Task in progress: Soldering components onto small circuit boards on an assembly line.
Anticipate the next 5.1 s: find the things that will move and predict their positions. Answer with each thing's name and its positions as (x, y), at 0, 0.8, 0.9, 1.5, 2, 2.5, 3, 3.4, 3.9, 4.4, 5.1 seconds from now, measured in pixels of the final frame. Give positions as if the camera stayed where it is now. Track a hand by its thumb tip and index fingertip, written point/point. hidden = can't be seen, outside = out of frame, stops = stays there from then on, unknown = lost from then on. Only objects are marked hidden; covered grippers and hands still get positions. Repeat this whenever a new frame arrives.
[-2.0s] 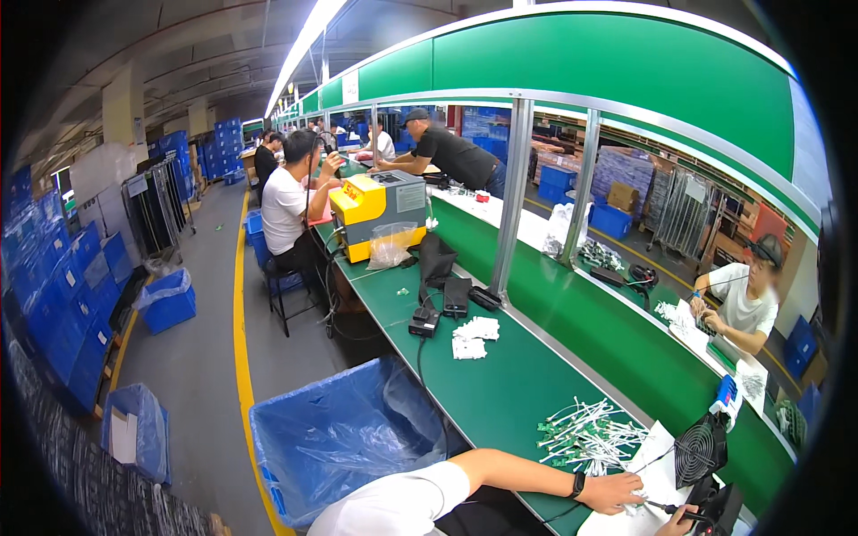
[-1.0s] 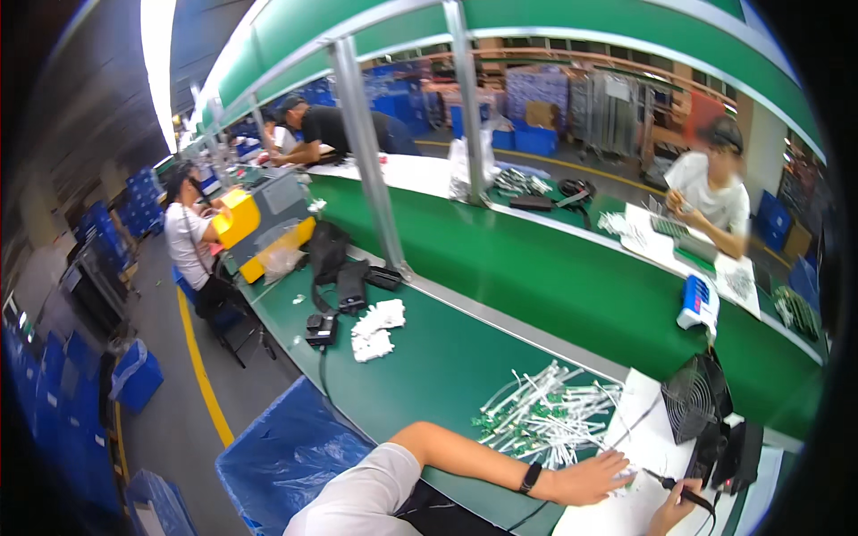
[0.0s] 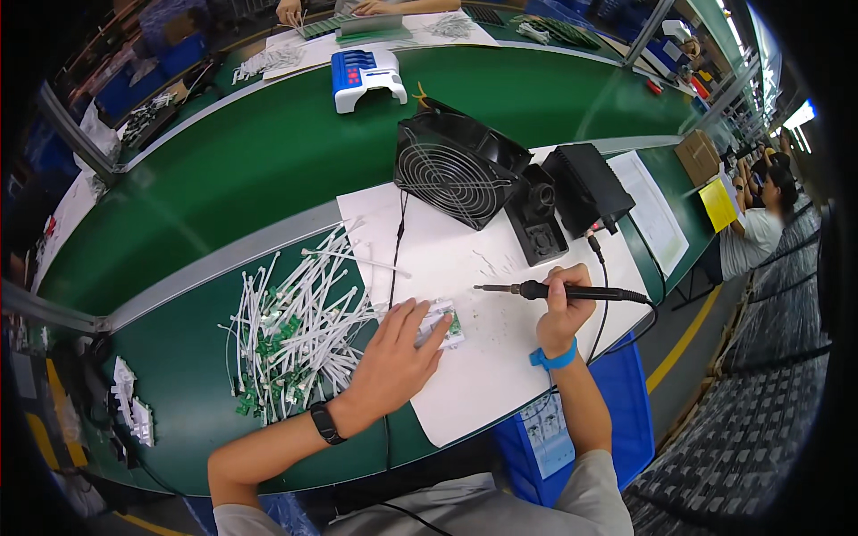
black soldering iron: (551, 291) (548, 291) (549, 290) (544, 294) (534, 298) (543, 294) stops
white plastic housing with green circuit board: (440, 326) (438, 324) (438, 324) (436, 326) (435, 329) (436, 330) (439, 333) (438, 333) (428, 333) (422, 342) (433, 354)
left hand: (434, 353)/(447, 317) (432, 351)/(447, 317) (430, 348)/(446, 315) (424, 352)/(446, 324) (423, 355)/(448, 326) (418, 352)/(447, 328) (418, 356)/(448, 338) (420, 356)/(448, 331) (417, 361)/(443, 327) (384, 360)/(412, 325) (410, 385)/(436, 350)
right hand: (551, 276)/(551, 283) (548, 275)/(549, 280) (553, 274)/(551, 280) (537, 281)/(535, 286) (522, 289)/(523, 292) (539, 281)/(536, 285) stops

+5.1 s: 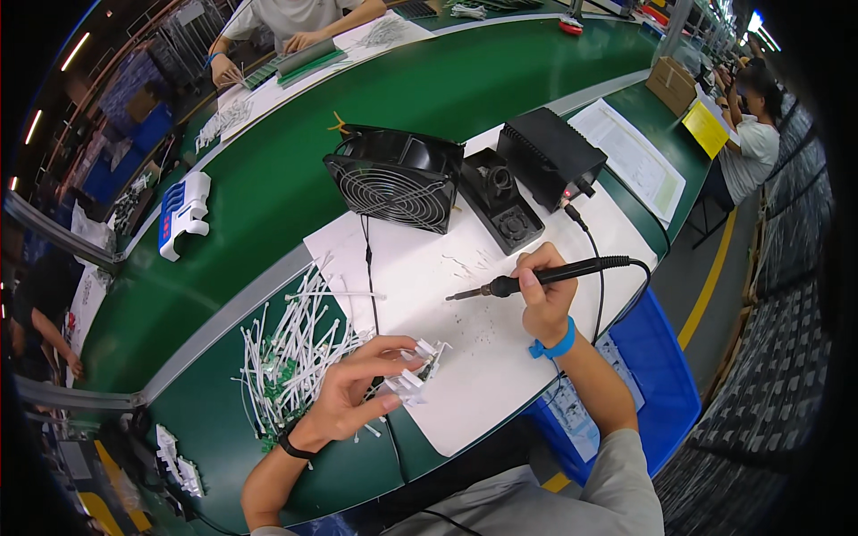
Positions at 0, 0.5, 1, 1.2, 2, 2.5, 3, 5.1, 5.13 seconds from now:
black soldering iron: (524, 280) (525, 280) (522, 294) (520, 296) (518, 304) (526, 300) (527, 281) (507, 302) (505, 303)
white plastic housing with green circuit board: (413, 371) (410, 359) (414, 348) (414, 349) (416, 349) (416, 348) (405, 336) stops
left hand: (397, 404)/(413, 368) (400, 385)/(422, 358) (391, 376)/(427, 347) (390, 376)/(428, 346) (394, 374)/(428, 346) (395, 374)/(428, 346) (401, 364)/(412, 333) stops
right hand: (516, 270)/(517, 273) (517, 269)/(517, 271) (522, 282)/(517, 283) (521, 291)/(515, 288) (518, 302)/(512, 294) (525, 296)/(520, 292) (522, 267)/(522, 272) (493, 298)/(501, 300) (491, 299)/(500, 301)

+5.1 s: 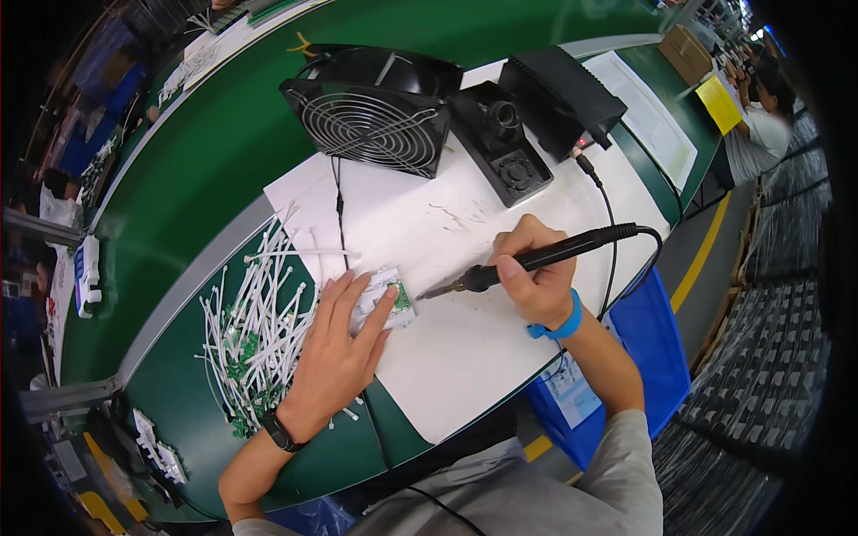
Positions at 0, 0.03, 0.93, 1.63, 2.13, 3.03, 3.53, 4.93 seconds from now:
black soldering iron: (509, 267) (508, 267) (499, 276) (512, 263) (539, 215) (506, 247) (505, 247) (530, 255)
white plastic housing with green circuit board: (383, 301) (382, 302) hidden (379, 303) (416, 258) stops
right hand: (493, 261)/(502, 263) (491, 263)/(501, 264) (472, 283)/(483, 275) (486, 265)/(498, 262) (528, 205)/(535, 207) (482, 239)/(498, 241) (485, 234)/(501, 239) (514, 233)/(533, 250)

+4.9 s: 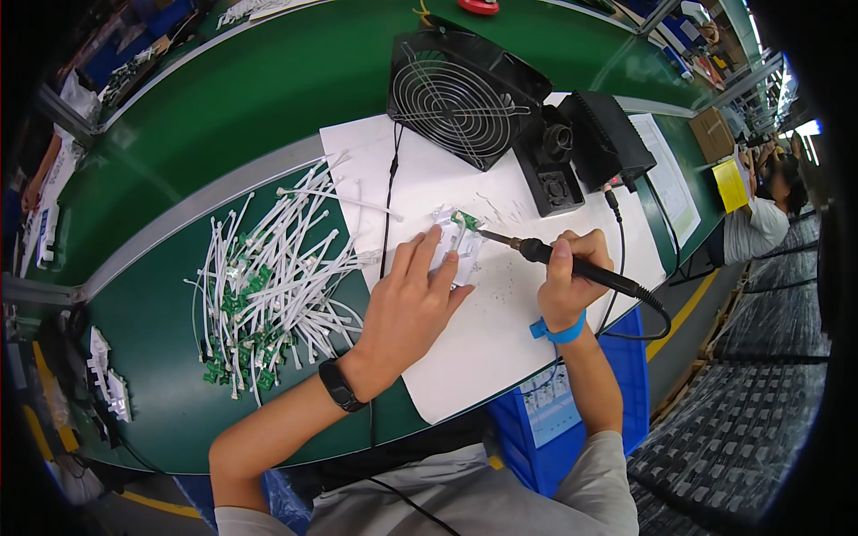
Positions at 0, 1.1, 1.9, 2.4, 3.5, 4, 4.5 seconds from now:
black soldering iron: (560, 259) (596, 199) (586, 191) (578, 193) (611, 198) (608, 160) (586, 156)
right hand: (553, 235)/(563, 255) (621, 189)/(610, 201) (602, 186)/(594, 195) (596, 186)/(583, 195) (628, 193)/(611, 204) (600, 149)/(599, 159) (570, 162)/(593, 144)

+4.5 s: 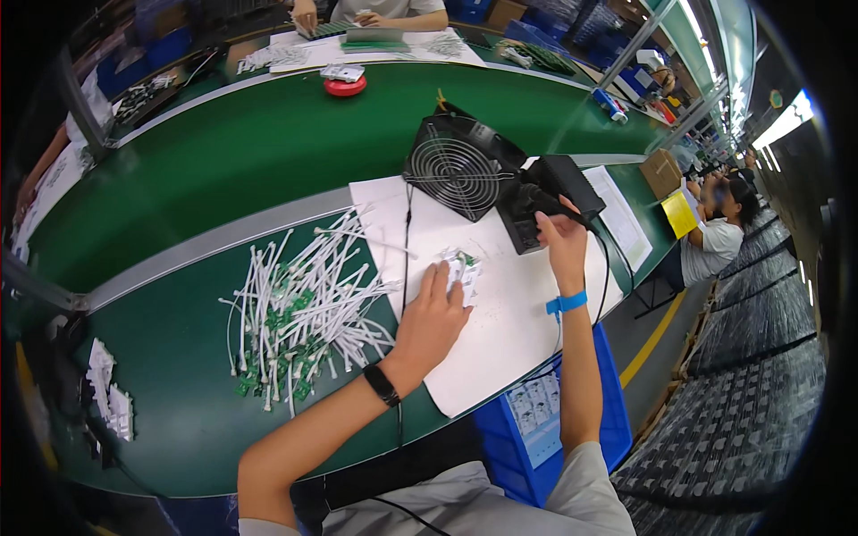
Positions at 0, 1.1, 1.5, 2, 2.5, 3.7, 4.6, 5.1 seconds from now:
white plastic housing with green circuit board: (457, 273) (492, 279) (491, 280) (498, 306) stops
left hand: (467, 308)/(454, 283) (457, 315)/(486, 296) (455, 315)/(482, 298) (462, 325)/(494, 317) stops
right hand: (538, 212)/(555, 196) (525, 249)/(521, 251) (526, 247)/(521, 249) (549, 278)/(556, 253) (561, 281)/(567, 268) (545, 290)/(556, 277) stops

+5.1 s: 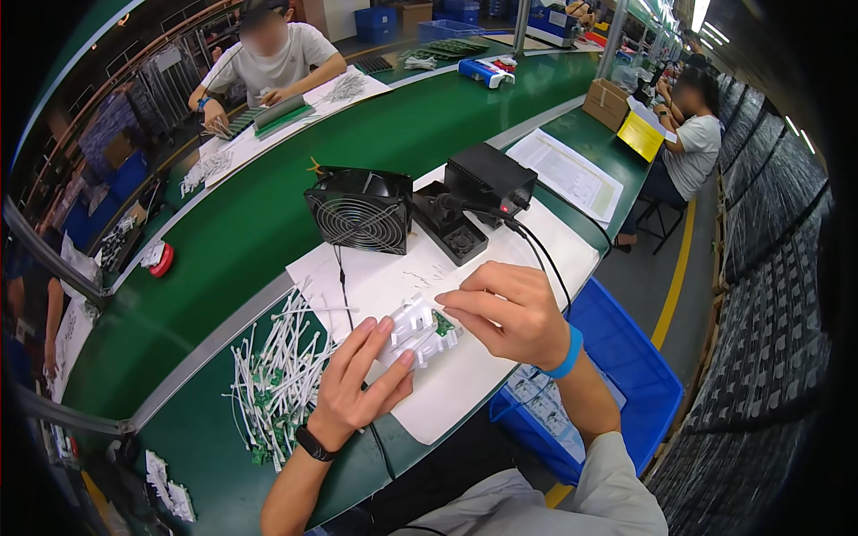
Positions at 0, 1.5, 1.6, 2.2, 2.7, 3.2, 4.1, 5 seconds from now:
white plastic housing with green circuit board: (417, 334) (420, 337) (423, 339) (432, 337) (435, 335) (435, 334) (216, 303) (158, 330)
right hand: (453, 311)/(450, 300) (449, 317)/(439, 311) (445, 321)/(440, 315) (462, 309)/(453, 312) (460, 318)/(458, 312) (460, 318)/(459, 311) (490, 307)/(481, 304) (295, 331)/(270, 323)

